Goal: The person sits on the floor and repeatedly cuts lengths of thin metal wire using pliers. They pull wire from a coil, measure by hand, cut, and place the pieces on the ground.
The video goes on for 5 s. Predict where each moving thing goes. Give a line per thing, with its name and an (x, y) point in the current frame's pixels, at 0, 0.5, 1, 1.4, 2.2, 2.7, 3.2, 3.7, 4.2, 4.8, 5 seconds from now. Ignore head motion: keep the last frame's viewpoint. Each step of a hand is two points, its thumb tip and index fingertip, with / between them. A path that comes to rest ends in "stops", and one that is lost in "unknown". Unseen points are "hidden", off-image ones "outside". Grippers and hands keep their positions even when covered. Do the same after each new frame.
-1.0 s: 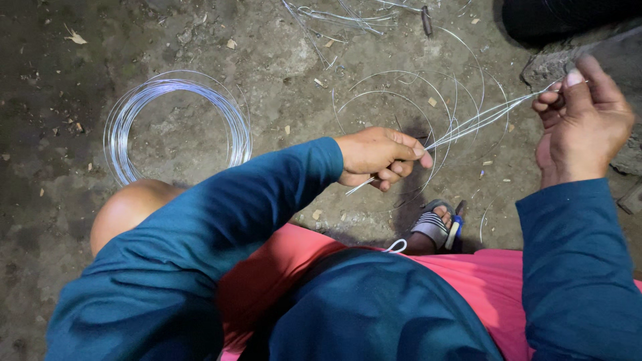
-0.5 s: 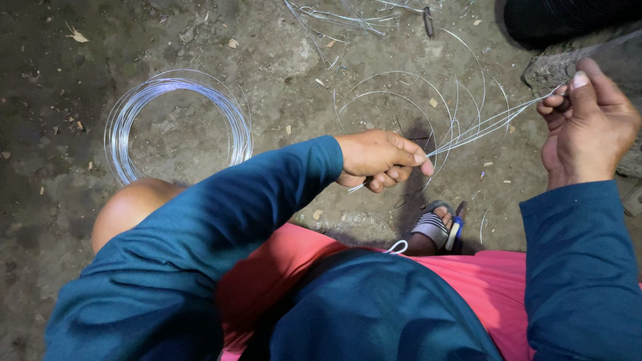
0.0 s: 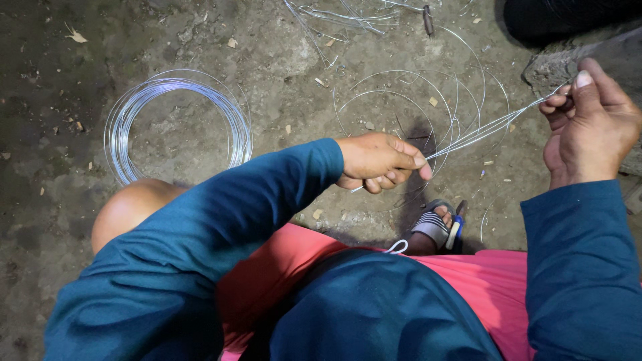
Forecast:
bundle of thin silver wire strands: (458, 143) (458, 142) (484, 120) (481, 121) (472, 116) (471, 88) (458, 98) (437, 124) (433, 121) (442, 131) (449, 131)
left hand: (419, 164)/(425, 179) (415, 166)/(422, 179) (399, 155)/(398, 167) (397, 157)/(396, 173) (388, 137)/(391, 140) (385, 103)/(388, 93) (388, 114)/(391, 98) (432, 134)/(433, 102) (432, 130)/(433, 104) (434, 141)/(437, 131) (441, 144)/(452, 130)
right hand: (583, 75)/(584, 61) (578, 79)/(582, 60) (582, 82)/(583, 62) (564, 93)/(548, 82) (558, 90)/(551, 99) (559, 84)/(554, 95) (550, 92)/(543, 102) (472, 112)/(466, 123) (449, 115)/(442, 127) (454, 128)/(446, 144) (456, 130)/(450, 149)

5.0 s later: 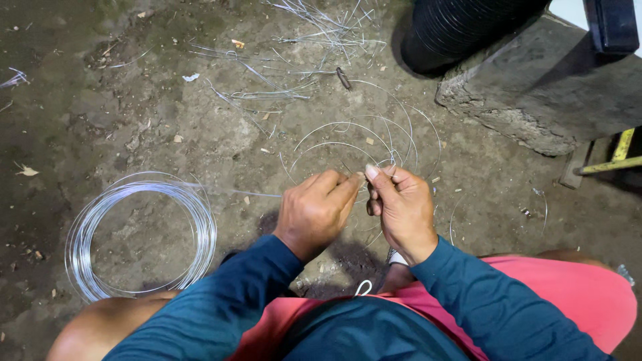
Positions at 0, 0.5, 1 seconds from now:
right hand: (372, 171)/(373, 187) (386, 176)/(369, 178) (382, 176)/(370, 176)

